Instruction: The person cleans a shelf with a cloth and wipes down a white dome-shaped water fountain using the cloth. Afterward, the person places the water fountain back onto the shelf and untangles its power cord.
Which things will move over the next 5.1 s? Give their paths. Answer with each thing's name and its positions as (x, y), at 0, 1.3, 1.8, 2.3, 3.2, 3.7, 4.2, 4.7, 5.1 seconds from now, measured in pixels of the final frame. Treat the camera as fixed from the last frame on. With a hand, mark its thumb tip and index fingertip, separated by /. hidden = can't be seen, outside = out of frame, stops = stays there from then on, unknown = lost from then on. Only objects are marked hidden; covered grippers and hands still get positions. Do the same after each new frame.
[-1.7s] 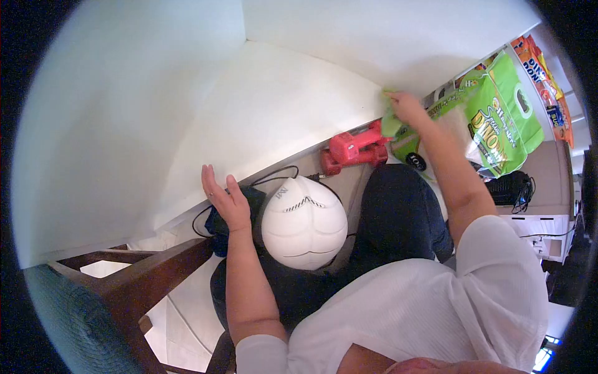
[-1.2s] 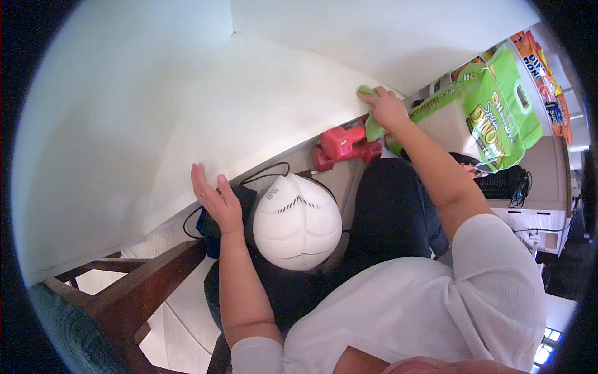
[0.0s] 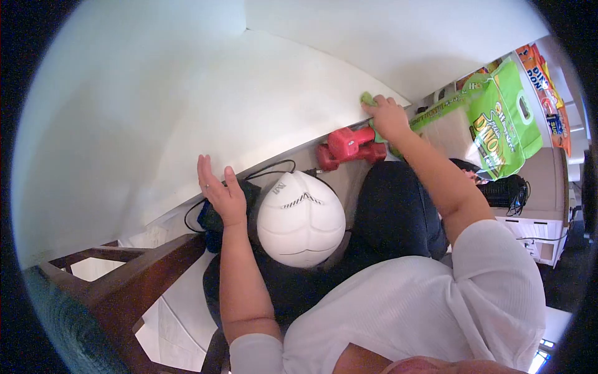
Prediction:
green cleaning cloth: (372, 112) (212, 102) (382, 89) (379, 117) (358, 235) (475, 110) (423, 21) (469, 17) (414, 32)
right hand: (377, 112)/(366, 105) (227, 120)/(206, 107) (384, 99)/(378, 85) (404, 111)/(405, 110) (408, 212)/(389, 192) (492, 112)/(484, 88) (426, 39)/(415, 19) (477, 29)/(465, 13) unknown

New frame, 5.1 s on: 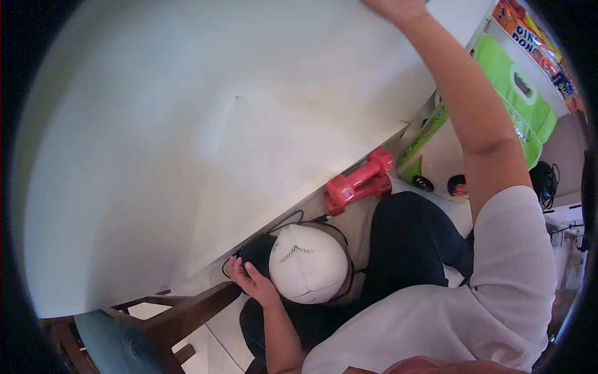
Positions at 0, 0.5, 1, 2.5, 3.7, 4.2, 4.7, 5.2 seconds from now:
green cleaning cloth: (369, 56) (340, 92) (407, 106) (409, 98) (467, 18) (436, 73) (403, 110) (259, 57)
right hand: outside (336, 109)/(322, 103) (396, 128)/(393, 123) (408, 118)/(405, 98) (471, 32)/(469, 6) (428, 88)/(434, 64) (402, 127)/(397, 107) (274, 89)/(258, 88)

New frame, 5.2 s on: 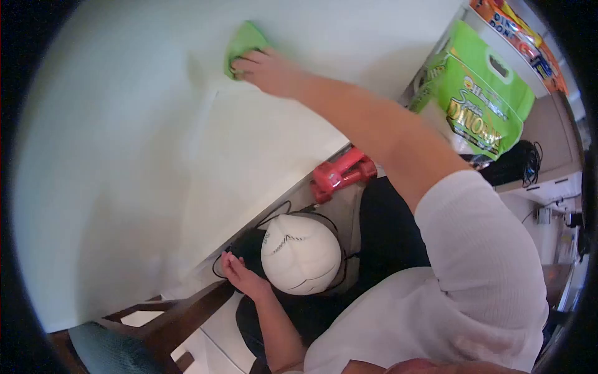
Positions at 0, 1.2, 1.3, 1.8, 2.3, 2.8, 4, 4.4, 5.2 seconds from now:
green cleaning cloth: (245, 47) (373, 218) (376, 266) (352, 278) (359, 251) (382, 236) outside outside outside
left hand: (230, 257)/(230, 252) (231, 271)/(226, 265) (252, 277)/(244, 269) (330, 291)/(326, 288) (392, 287)/(387, 275) (399, 293)/(401, 275) (232, 255)/(221, 251) (234, 250)/(223, 247) (237, 250)/(228, 246)
right hand: (259, 77)/(243, 77) (384, 209)/(360, 213) (389, 256)/(360, 260) (377, 251)/(360, 241) (359, 265)/(340, 254) (378, 209)/(362, 211) outside outside outside

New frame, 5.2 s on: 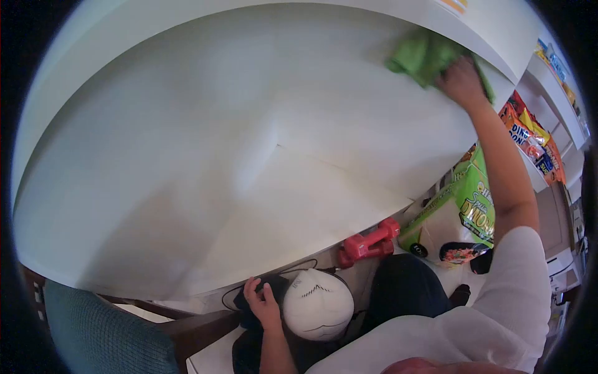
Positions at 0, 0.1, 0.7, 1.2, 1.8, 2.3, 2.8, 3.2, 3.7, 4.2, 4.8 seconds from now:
green cleaning cloth: (430, 58) (470, 82) (330, 25) (296, 24) (342, 187) (296, 290) (293, 290) (272, 303) (267, 318) (410, 288) (209, 84)
left hand: (266, 286)/(258, 280) (267, 287)/(260, 281) (266, 284)/(259, 279) (263, 285)/(253, 281) (268, 288)/(257, 282) (273, 286)/(265, 273) (260, 286)/(268, 273) (244, 302)/(255, 286) (239, 324)/(244, 304) (384, 302)/(377, 275) (268, 279)/(267, 273)
right hand: (437, 76)/(442, 63) (474, 97)/(478, 86) (336, 30)/(341, 29) (283, 36)/(289, 31) (345, 176)/(331, 172) (263, 47)/(265, 41) (274, 161)/(274, 163) (450, 302)/(449, 302) (433, 336)/(431, 334) (387, 292)/(381, 274) (171, 70)/(178, 48)

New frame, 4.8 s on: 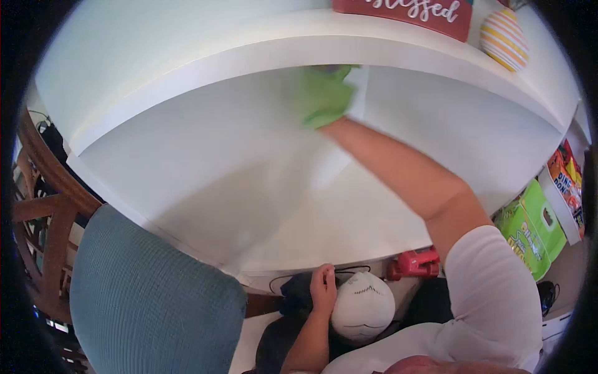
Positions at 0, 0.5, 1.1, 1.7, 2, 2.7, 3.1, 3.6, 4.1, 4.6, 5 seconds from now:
green cleaning cloth: (325, 95) (370, 68) (301, 220) (397, 286) (418, 325) (428, 318) (390, 304) (374, 291) (378, 302) (378, 304) (383, 304)
left hand: (330, 270)/(330, 265) (331, 265)/(332, 260) (327, 268)/(332, 266) (326, 270)/(335, 264) (394, 318)/(397, 301) (448, 347)/(451, 326) (335, 296)/(336, 286) (342, 298)/(339, 287) (354, 300)/(352, 286) unknown
right hand: (294, 76)/(300, 58) (356, 52)/(362, 44) (273, 240)/(270, 242) (397, 262)/(383, 271) (437, 290)/(400, 298) (438, 309)/(423, 303) (388, 309)/(386, 299) (378, 292)/(375, 277) (370, 293)/(369, 277) (368, 297)/(366, 277) (380, 299)/(373, 278)

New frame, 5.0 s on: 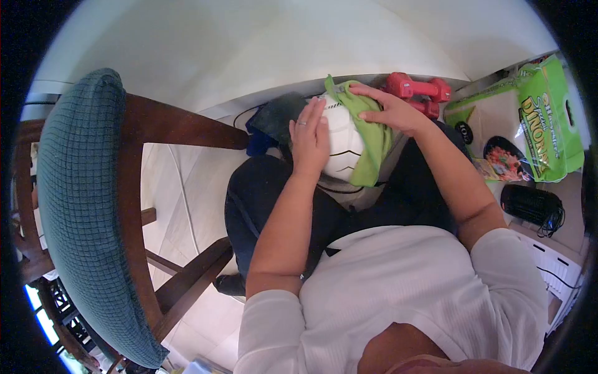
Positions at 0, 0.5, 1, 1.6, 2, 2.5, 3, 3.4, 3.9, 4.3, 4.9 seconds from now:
green cleaning cloth: (367, 129) (359, 128) (346, 141) (374, 132) (369, 149) (349, 154) (442, 172) (429, 163) (375, 133) (382, 136) (391, 148)
white dome-shaped water fountain: (344, 139) (344, 139) (344, 139) (344, 139) (350, 140) (350, 131) (359, 134) (367, 135) (352, 129) stops
left hand: (324, 120)/(324, 102) (301, 119)/(300, 107) (292, 121)/(284, 110) (289, 132)/(288, 130) (315, 132)/(320, 129) (338, 73)/(338, 85) (396, 209)/(397, 198) (375, 157)/(361, 120) (358, 159)/(344, 107) (354, 158)/(343, 106) (352, 158)/(340, 104)
right hand: (361, 119)/(351, 92) (347, 125)/(326, 94) (294, 120)/(289, 106) (386, 96)/(377, 88) (377, 112)/(372, 105) (380, 154)/(384, 145) (469, 159)/(454, 141) (451, 155)/(444, 141) (384, 157)/(373, 147) (386, 156)/(378, 148) (391, 136)/(386, 128)

